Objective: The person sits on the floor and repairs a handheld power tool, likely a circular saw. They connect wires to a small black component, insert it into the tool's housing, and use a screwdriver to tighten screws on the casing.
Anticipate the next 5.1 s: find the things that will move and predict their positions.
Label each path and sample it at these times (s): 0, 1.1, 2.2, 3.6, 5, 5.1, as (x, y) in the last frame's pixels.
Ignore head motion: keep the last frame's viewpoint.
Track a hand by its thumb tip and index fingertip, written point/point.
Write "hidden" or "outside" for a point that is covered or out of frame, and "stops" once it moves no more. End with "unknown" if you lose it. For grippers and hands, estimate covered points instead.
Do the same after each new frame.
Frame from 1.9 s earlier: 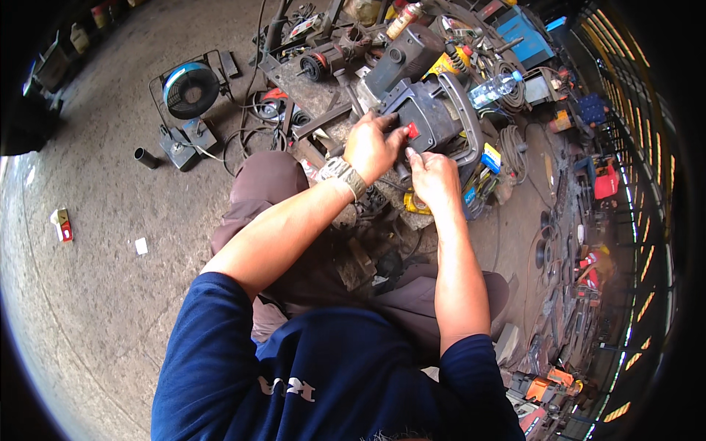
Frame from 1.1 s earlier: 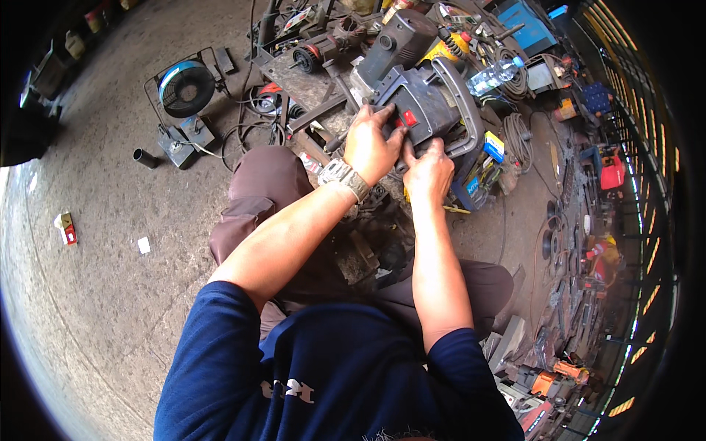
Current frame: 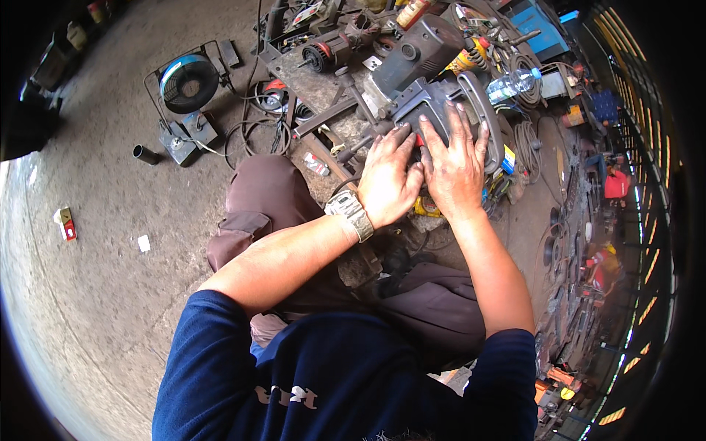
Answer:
left hand: (415, 167)/(411, 129) (257, 88)/(258, 84) (274, 65)/(272, 62) (374, 113)/(380, 118) (391, 129)/(398, 127) (387, 131)/(392, 126)
right hand: (428, 153)/(424, 118) (431, 155)/(423, 126) (435, 167)/(427, 131) (426, 141)/(419, 120) (427, 150)/(419, 117) (428, 151)/(419, 117)

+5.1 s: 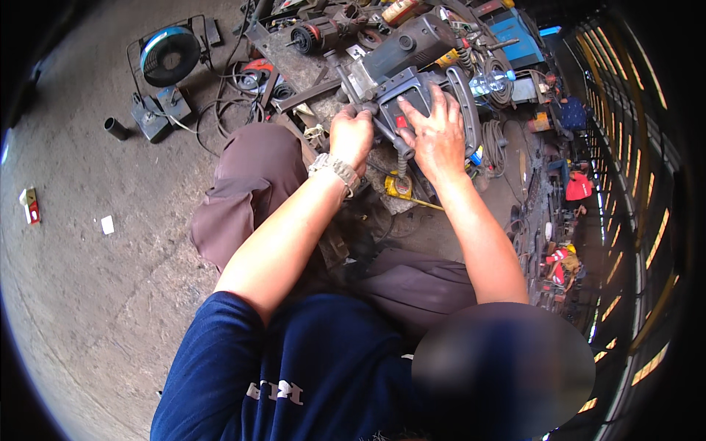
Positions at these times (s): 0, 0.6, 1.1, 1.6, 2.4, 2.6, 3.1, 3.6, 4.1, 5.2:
left hand: (369, 111)/(373, 108) (384, 115)/(384, 116) (389, 118)/(384, 117) (400, 111)/(388, 107) (404, 111)/(391, 109) (402, 110)/(387, 107) (388, 109)/(373, 108) (375, 99)/(365, 95) (363, 83)/(360, 82) (354, 76)/(361, 79)
right hand: (407, 132)/(402, 99) (410, 134)/(403, 102) (411, 134)/(406, 102) (418, 132)/(420, 100) (428, 102)/(434, 86) (425, 108)/(431, 88) (415, 117)/(427, 104) (390, 114)/(412, 94) (389, 111)/(408, 90) (383, 115)/(407, 89)

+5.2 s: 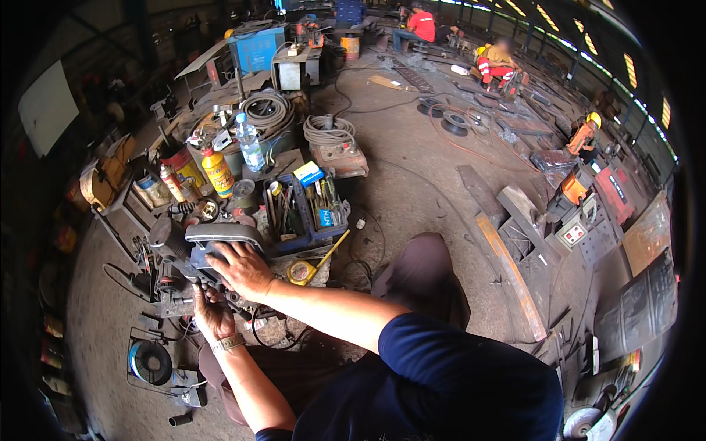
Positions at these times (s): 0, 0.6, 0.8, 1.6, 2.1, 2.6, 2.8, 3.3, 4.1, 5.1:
green and black handled screwdriver: hidden hidden hidden hidden hidden hidden hidden (311, 193) (283, 319) (263, 316)
left hand: (194, 286)/(199, 280) (201, 284)/(204, 280) (205, 281)/(208, 277) (207, 281)/(208, 279) (213, 280)/(216, 277) (215, 278)/(217, 276) stops
right hand: (226, 280)/(209, 257) (224, 279)/(209, 256) (223, 274)/(210, 255) (291, 241)/(292, 231) (296, 217)/(293, 211) (292, 215)/(293, 210) (295, 214)/(295, 210) (301, 206)/(310, 198) (282, 321)/(262, 302) (257, 319)/(249, 302)

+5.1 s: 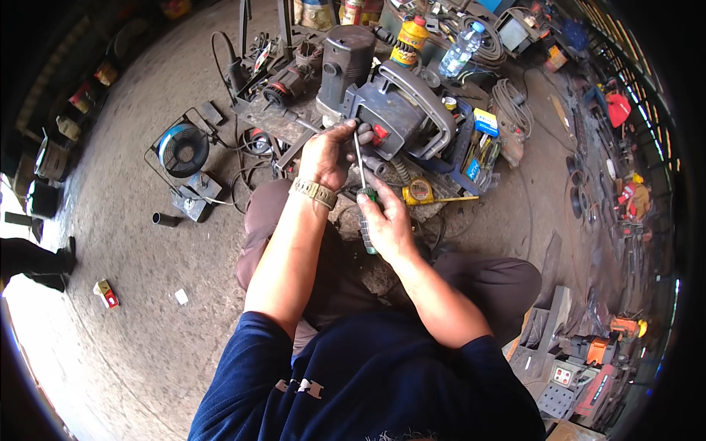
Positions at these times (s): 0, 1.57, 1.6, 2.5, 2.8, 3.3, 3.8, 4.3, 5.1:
green and black handled screwdriver: (367, 198) (345, 193) (345, 192) (365, 187) (368, 190) (380, 179) (390, 172) (374, 175) (384, 179)
left hand: (349, 124)/(357, 122) (354, 115)/(363, 118) (355, 115)/(364, 118) (354, 109)/(359, 109) stops
right hand: (361, 196)/(364, 173) (348, 187)/(344, 173) (347, 187)/(343, 173) (372, 176)/(355, 167) (378, 177)/(361, 167) (390, 166)/(366, 160) (402, 151)/(372, 154) (384, 157)/(365, 150) (389, 164)/(373, 151)

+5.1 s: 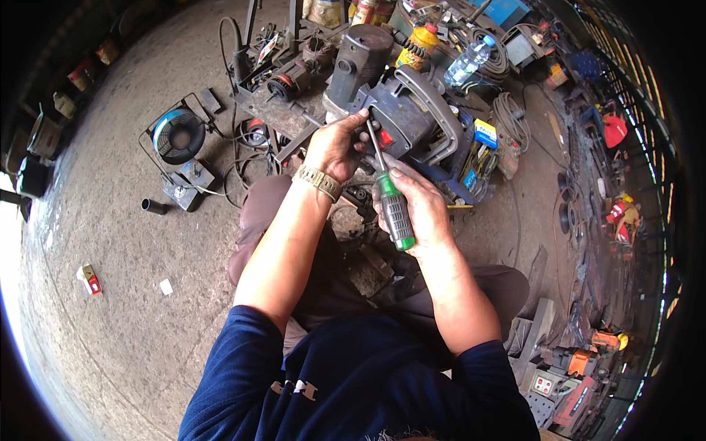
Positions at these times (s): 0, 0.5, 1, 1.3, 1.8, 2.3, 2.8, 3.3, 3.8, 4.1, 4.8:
green and black handled screwdriver: (388, 185) (413, 175) (411, 161) (416, 158) (416, 157) (416, 156) (415, 153) (410, 153) (403, 151) stops
left hand: (363, 112)/(366, 117) (357, 113)/(362, 115) (358, 114)/(364, 115) (356, 116)/(364, 116) (344, 127)/(349, 131) (372, 113)/(368, 119) (373, 113)/(362, 113) (363, 116)/(355, 117) (354, 111)/(350, 114) (357, 112)/(352, 116) (354, 108)/(355, 119)
right hand: (395, 171)/(380, 157) (394, 176)/(414, 161) (384, 154)/(418, 151) (389, 145)/(416, 156) (392, 145)/(414, 154) (390, 145)/(412, 151) (389, 145)/(413, 150) (385, 150)/(410, 153) (380, 148)/(405, 151) stops

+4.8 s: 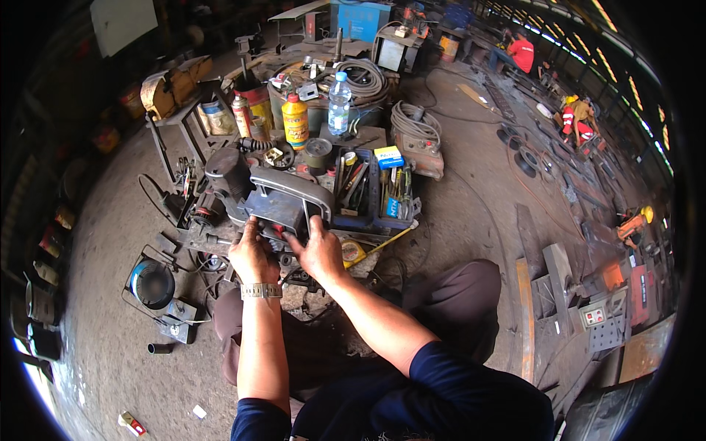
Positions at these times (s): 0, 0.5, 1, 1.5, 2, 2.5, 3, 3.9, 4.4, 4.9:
green and black handled screwdriver: (309, 226) (308, 226) (307, 225) (313, 224) (316, 222) (319, 220) (320, 219) (307, 280) (297, 259) (289, 264)
left hand: (251, 217)/(255, 225) (249, 218)/(253, 222) (247, 216)/(249, 220) (255, 217)/(252, 220) (256, 213)/(253, 215) (261, 213)/(263, 215) stops
right hand: (288, 235)/(311, 225) (288, 236)/(312, 226) (288, 235)/(310, 224) (291, 234)/(314, 224) (293, 231)/(315, 221) (295, 230)/(316, 220) (295, 230)/(317, 219) (282, 252)/(271, 257) (273, 232)/(266, 243) (269, 235)/(264, 238)

